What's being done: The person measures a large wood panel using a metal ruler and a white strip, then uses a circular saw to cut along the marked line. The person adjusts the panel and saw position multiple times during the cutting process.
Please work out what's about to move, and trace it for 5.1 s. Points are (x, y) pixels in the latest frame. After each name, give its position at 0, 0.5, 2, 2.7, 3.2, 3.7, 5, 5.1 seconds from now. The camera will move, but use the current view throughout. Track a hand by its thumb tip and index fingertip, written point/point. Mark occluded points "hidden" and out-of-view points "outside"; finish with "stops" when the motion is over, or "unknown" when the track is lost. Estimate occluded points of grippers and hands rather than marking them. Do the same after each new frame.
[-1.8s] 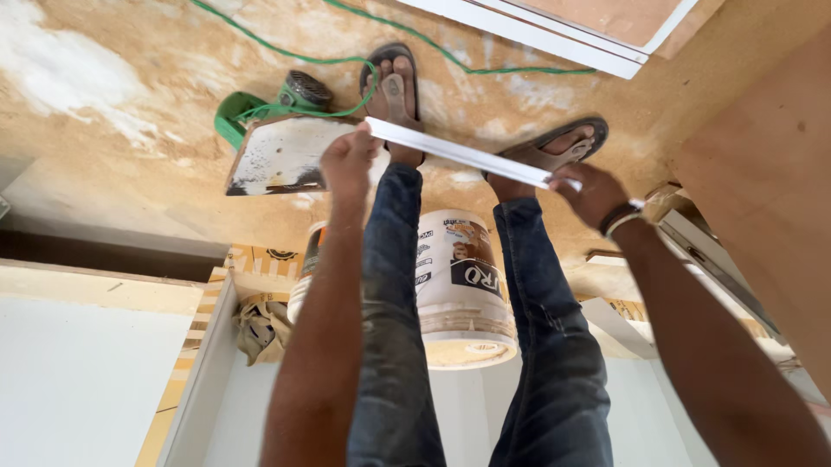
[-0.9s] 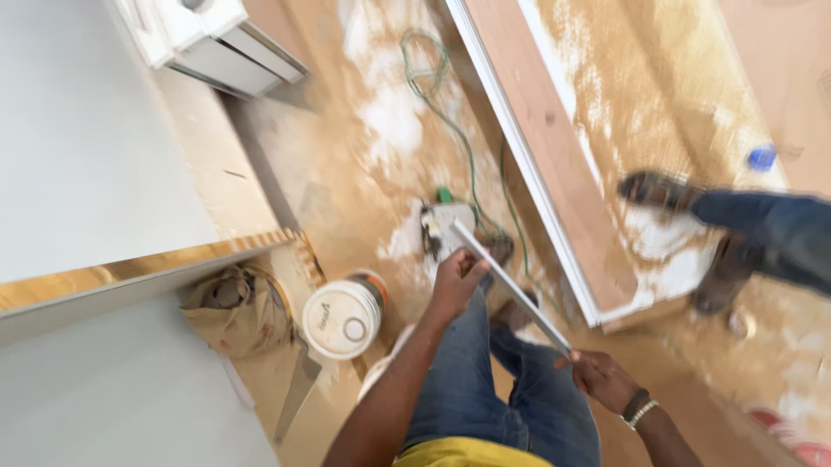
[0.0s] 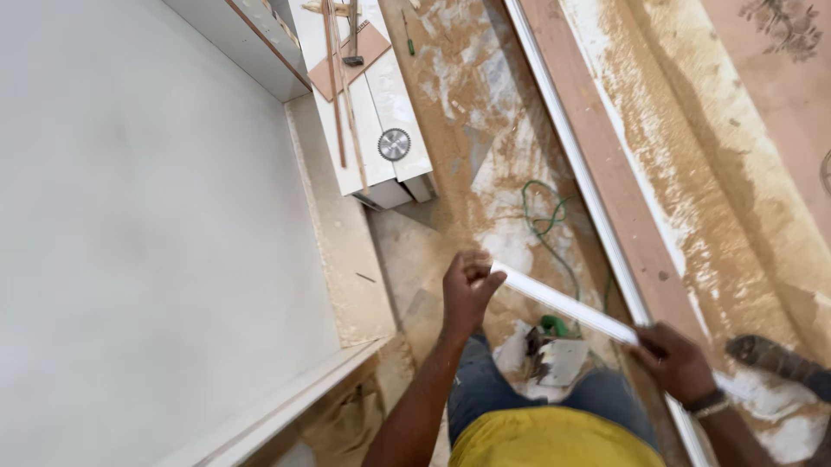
aluminium profile strip: (597, 322) (587, 170) (714, 63) (550, 160) (592, 82) outside outside outside
green circular saw with white base plate: (556, 353) (556, 353) (556, 353) (527, 333) (546, 307) (518, 183) outside outside
left hand: (504, 272)/(491, 257) (440, 183)/(438, 181) (734, 52)/(735, 59) (546, 172)/(544, 170) (558, 132)/(559, 126) (638, 6)/outside outside outside
right hand: (629, 347)/(638, 332) (585, 178)/(591, 158) (601, 270)/(593, 273) (534, 332)/(528, 319) (523, 280)/(530, 285) (502, 160)/(485, 163) outside outside

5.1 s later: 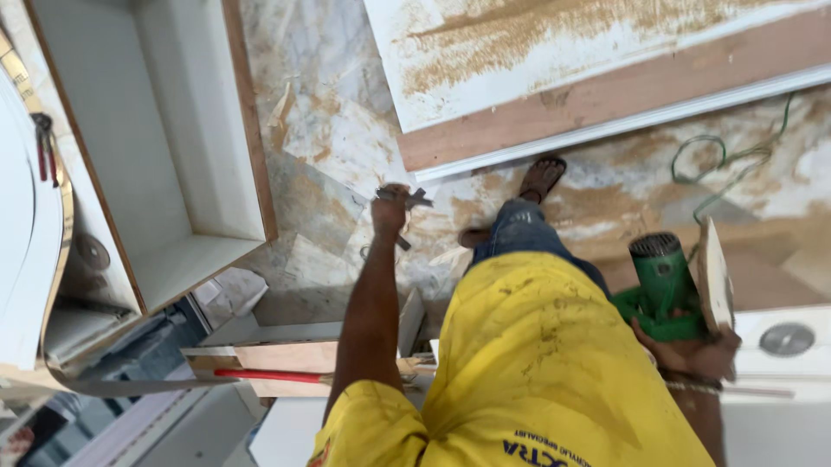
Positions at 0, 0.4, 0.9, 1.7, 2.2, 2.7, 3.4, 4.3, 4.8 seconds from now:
aluminium profile strip: (405, 197) (410, 153) (403, 172) (116, 8) (319, 90) (431, 89) (439, 73) (423, 110) (429, 172)
green circular saw with white base plate: (682, 292) (562, 341) (452, 367) (393, 291) (423, 246) (444, 229) (464, 237) (458, 236) (450, 237)
left hand: (408, 188)/(404, 189) (415, 144)/(411, 142) (393, 144)/(405, 155) (137, 21)/(152, 18) (359, 127)/(356, 121) (442, 101)/(455, 91) (455, 104)/(467, 88) (427, 114)/(432, 110) (443, 172)/(445, 163)
right hand: (726, 322)/(691, 293) (554, 360)/(540, 344) (448, 367)/(437, 356) (399, 292)/(393, 283) (418, 255)/(414, 248) (436, 240)/(441, 234) (434, 223)/(447, 237) (458, 232)/(456, 232) (433, 219)/(439, 219)

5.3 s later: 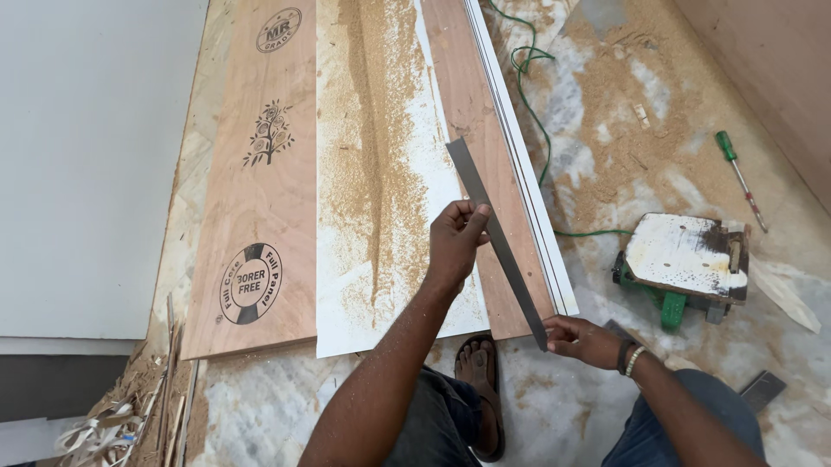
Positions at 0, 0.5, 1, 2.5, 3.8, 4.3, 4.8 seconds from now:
aluminium profile strip: (497, 241) (503, 251) (502, 228) (603, 417) (589, 404) (576, 384) (575, 377)
left hand: (485, 209)/(485, 215) (469, 204)/(479, 214) (481, 201)/(481, 194) (555, 283)/(540, 272) stops
right hand: (549, 346)/(540, 334) (558, 339)/(558, 343) (576, 315)/(582, 312) (597, 400)/(589, 413) (583, 377)/(573, 381) (573, 338)/(566, 343) (570, 331)/(566, 341)

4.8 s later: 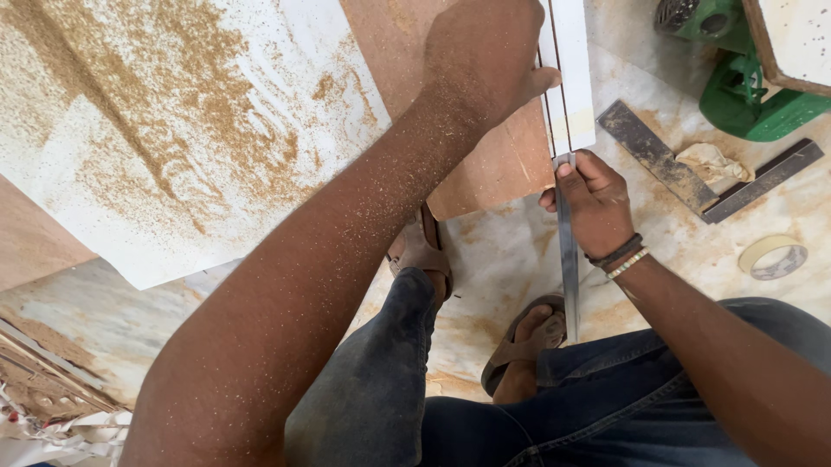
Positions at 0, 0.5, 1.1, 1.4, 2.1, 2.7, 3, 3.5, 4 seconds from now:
aluminium profile strip: (569, 249) (570, 251) (644, 266) (614, 239) (634, 204) (589, 82) (524, 76) (403, 281) (358, 28)
left hand: (552, 77)/(514, 46) (551, 79)/(509, 62) (611, 152)/(583, 155) (566, 67)/(538, 78) (650, 172)/(624, 177) (628, 166)/(573, 142) (518, 232)/(462, 163) (465, 345)/(478, 331) (452, 131)/(448, 141)
right hand: (561, 163)/(551, 179) (559, 161)/(548, 174) (596, 141)/(608, 128) (585, 146)/(577, 153) (681, 127)/(661, 109) (571, 101)/(543, 104) (501, 84)/(468, 87) (412, 121)/(425, 55) (489, 194)/(476, 114)

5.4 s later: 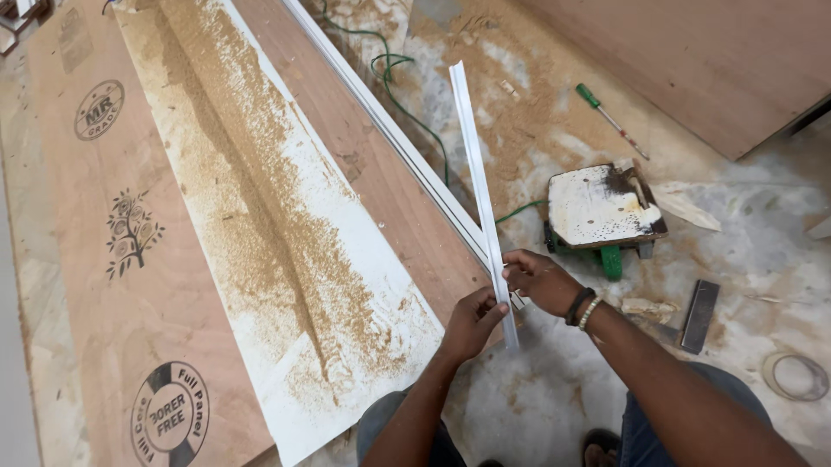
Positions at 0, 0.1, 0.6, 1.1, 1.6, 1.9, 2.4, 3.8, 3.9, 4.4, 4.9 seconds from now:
aluminium profile strip: (484, 208) (471, 213) (459, 225) (543, 165) (521, 158) (504, 163) (472, 206) (517, 202) (493, 214) (461, 204) (359, 257)
left hand: (503, 306)/(505, 302) (497, 312)/(501, 307) (508, 306)/(505, 302) (504, 295)/(510, 303) (479, 284)/(493, 297) (475, 285)/(494, 300) (487, 289)/(505, 303) (531, 311)/(528, 307) (543, 317)/(543, 316) (535, 315)/(527, 323) (524, 310)/(519, 303)
right hand: (506, 272)/(501, 264) (494, 276)/(488, 273) (496, 284)/(491, 274) (508, 278)/(500, 266) (491, 283)/(486, 283) (488, 280)/(482, 278) (488, 283)/(486, 278) (539, 247)/(535, 241) (526, 262)/(527, 247) (506, 292)/(505, 257) (494, 298)/(485, 288)

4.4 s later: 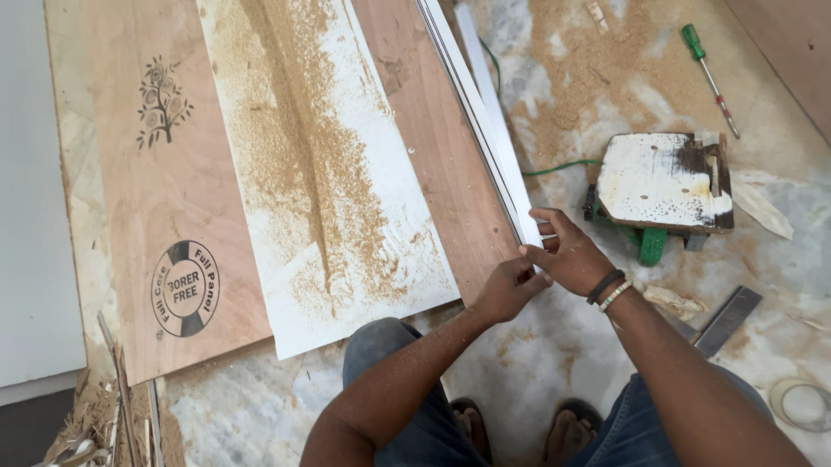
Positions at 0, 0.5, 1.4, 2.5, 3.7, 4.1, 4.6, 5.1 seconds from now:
aluminium profile strip: (500, 143) (376, 179) (521, 149) (538, 153) (521, 158) (519, 148) (520, 184) (548, 128)
left hand: (548, 280)/(537, 285) (538, 272)/(535, 263) (537, 320)/(526, 312) (533, 301)/(531, 298) (522, 265)/(518, 268) (526, 294)/(521, 291) (525, 282)/(529, 291) (515, 287)/(501, 291)
right hand: (524, 250)/(534, 212) (510, 254)/(502, 241) (521, 232)/(526, 232) (534, 221)/(548, 213) (520, 245)/(527, 243) (522, 245)/(526, 241) (522, 234)/(522, 231) (524, 233)/(529, 238)

